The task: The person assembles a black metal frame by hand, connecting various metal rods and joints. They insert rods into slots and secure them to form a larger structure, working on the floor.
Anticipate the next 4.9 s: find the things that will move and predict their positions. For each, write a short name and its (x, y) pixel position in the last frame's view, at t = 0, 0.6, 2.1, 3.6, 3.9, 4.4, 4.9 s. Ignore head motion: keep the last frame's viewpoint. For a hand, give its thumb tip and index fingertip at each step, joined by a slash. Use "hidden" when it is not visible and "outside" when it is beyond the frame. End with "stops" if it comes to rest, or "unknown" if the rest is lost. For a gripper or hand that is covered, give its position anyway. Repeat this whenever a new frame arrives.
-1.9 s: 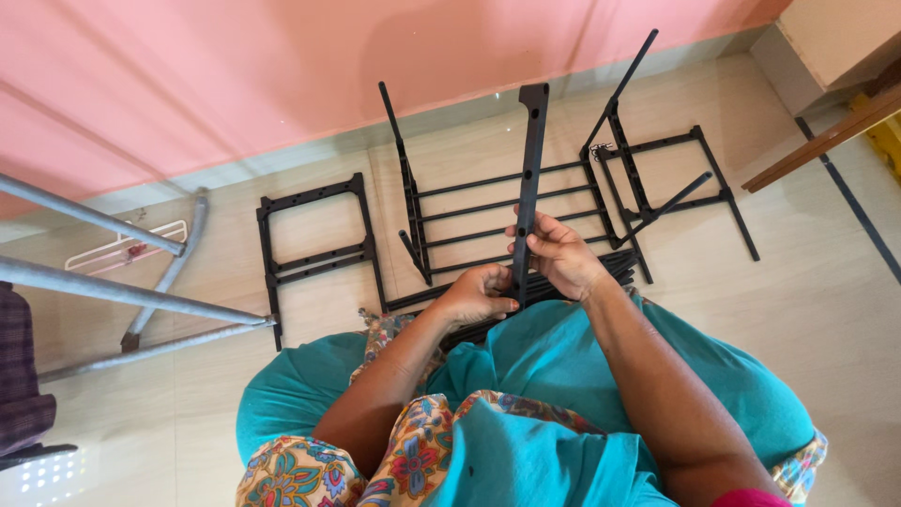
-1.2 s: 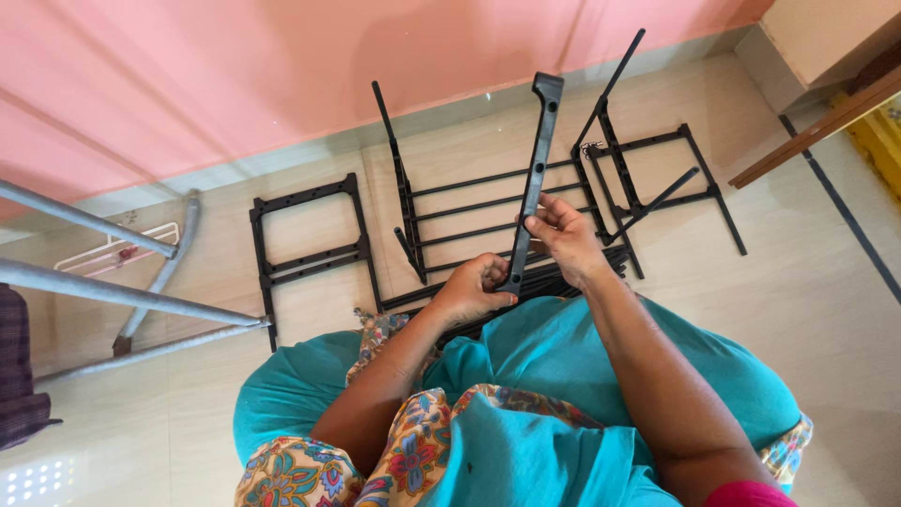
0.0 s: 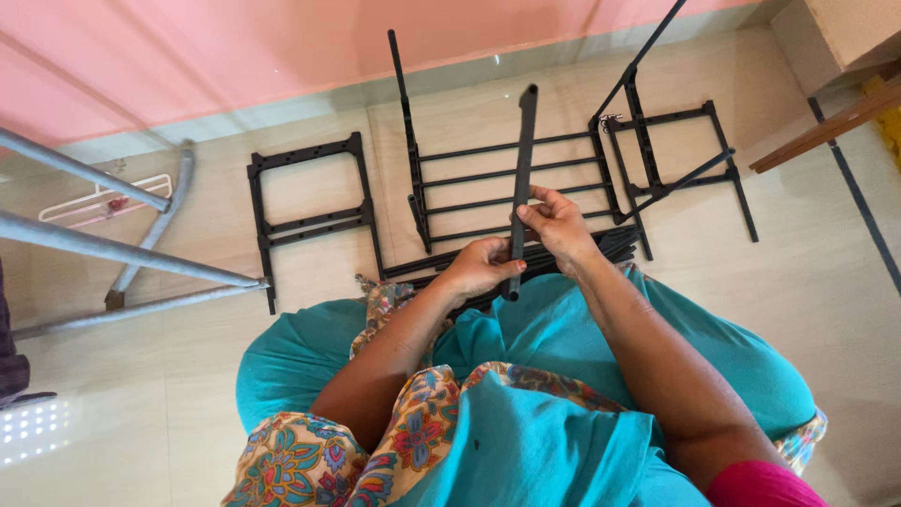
black plastic side bracket with holes: (522, 190) (520, 190) (467, 128) (429, 137) (423, 138) (420, 125) (416, 113)
left hand: (525, 264)/(524, 253) (508, 265)/(517, 246) (480, 209)/(481, 202) (408, 56)/(409, 39) (391, 157)/(404, 129) (433, 230)/(433, 214) (434, 218)/(435, 208)
right hand: (520, 207)/(521, 190) (504, 219)/(522, 194) (456, 135)/(478, 97) (424, 148)/(426, 91) (408, 151)/(419, 99) (423, 174)/(440, 144) (416, 172)/(420, 170)

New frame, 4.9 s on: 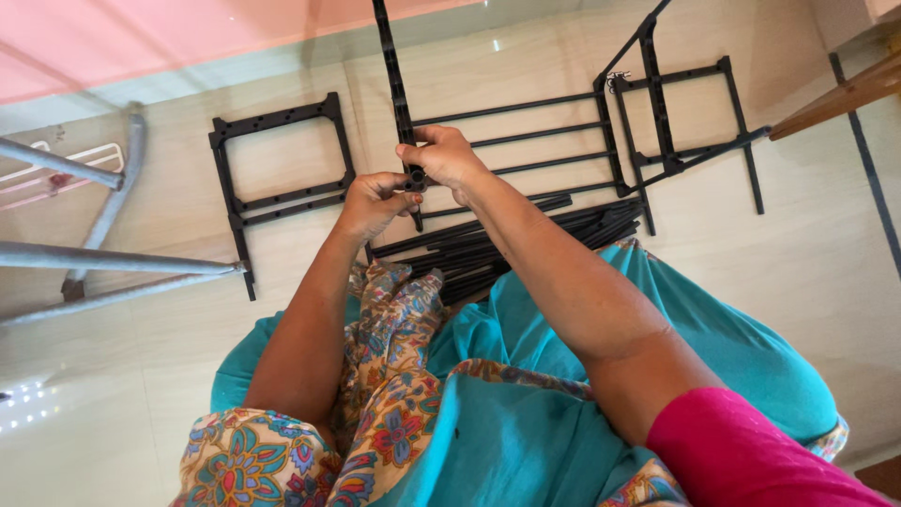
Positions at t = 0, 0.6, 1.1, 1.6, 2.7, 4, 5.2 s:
left hand: (418, 197)/(420, 185) (421, 192)/(421, 185) (419, 193)/(418, 186) (416, 198)/(415, 183) (411, 193)/(415, 186) (401, 174)/(394, 165) (399, 174)/(395, 168)
right hand: (397, 147)/(402, 144) (395, 150)/(401, 153) (394, 151)/(402, 151) (417, 152)/(420, 153) (393, 150)/(397, 153) (412, 196)/(409, 158) (409, 202)/(413, 156)

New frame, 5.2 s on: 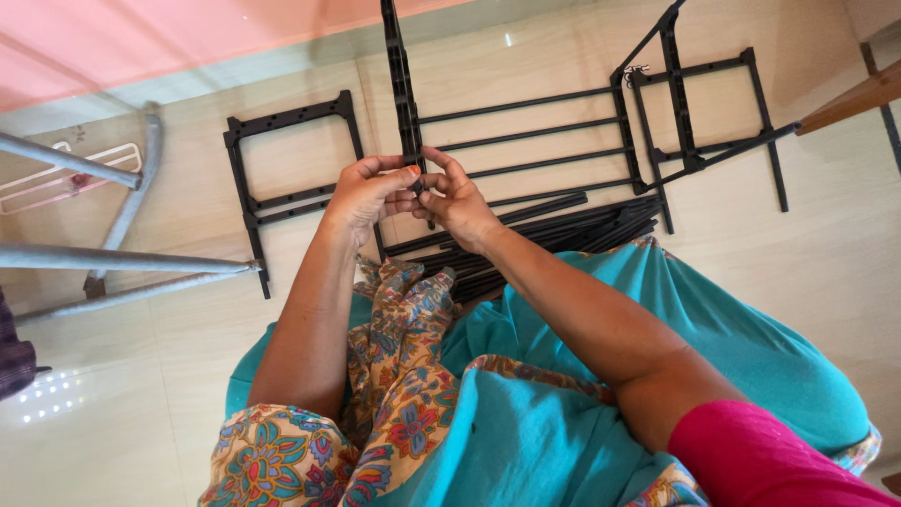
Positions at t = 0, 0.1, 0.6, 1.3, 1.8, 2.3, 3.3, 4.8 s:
black plastic side bracket with holes: (401, 82) (401, 82) (402, 84) (409, 74) (416, 110) (405, 82) (427, 30) (397, 24)
left hand: (411, 169)/(408, 163) (412, 170)/(409, 164) (417, 173)/(409, 166) (432, 177)/(411, 126) (433, 177)/(409, 126) (431, 169)/(397, 119) (439, 165)/(414, 108) (413, 153)/(387, 98)
right hand: (422, 197)/(425, 152) (421, 196)/(424, 151) (416, 200)/(411, 194) (412, 69)/(403, 39) (405, 86)/(414, 84) (540, 223)/(535, 210) (512, 228)/(498, 208) (540, 222)/(537, 218)

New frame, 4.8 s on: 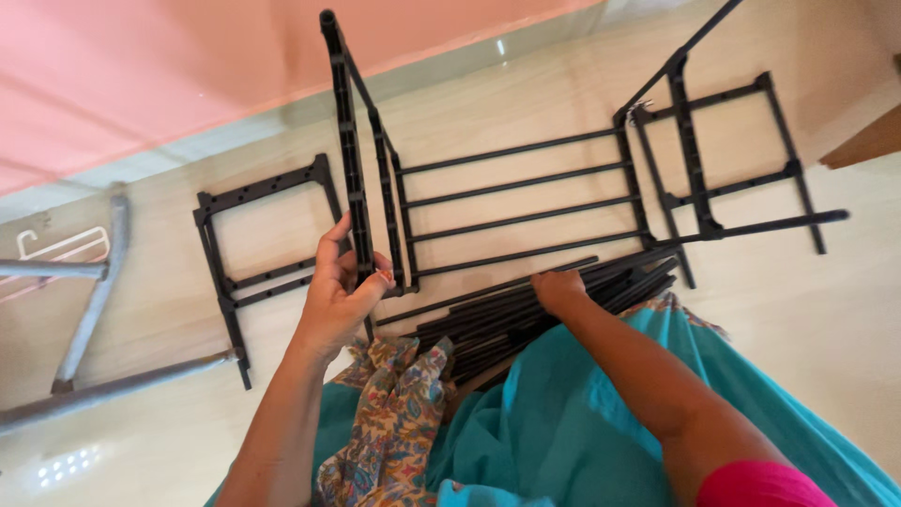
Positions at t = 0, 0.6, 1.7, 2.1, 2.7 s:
black metal rod: (560, 292) (584, 217) (639, 133) (605, 129) (562, 135)
left hand: (384, 275)/(353, 213) (359, 234)/(369, 222) (384, 164)/(370, 149) (396, 171)/(384, 143) (387, 153)/(392, 154)
right hand: (546, 292)/(541, 285) (605, 195)/(597, 200) (542, 169)/(504, 157) (514, 147)/(480, 127) (488, 147)/(462, 135)

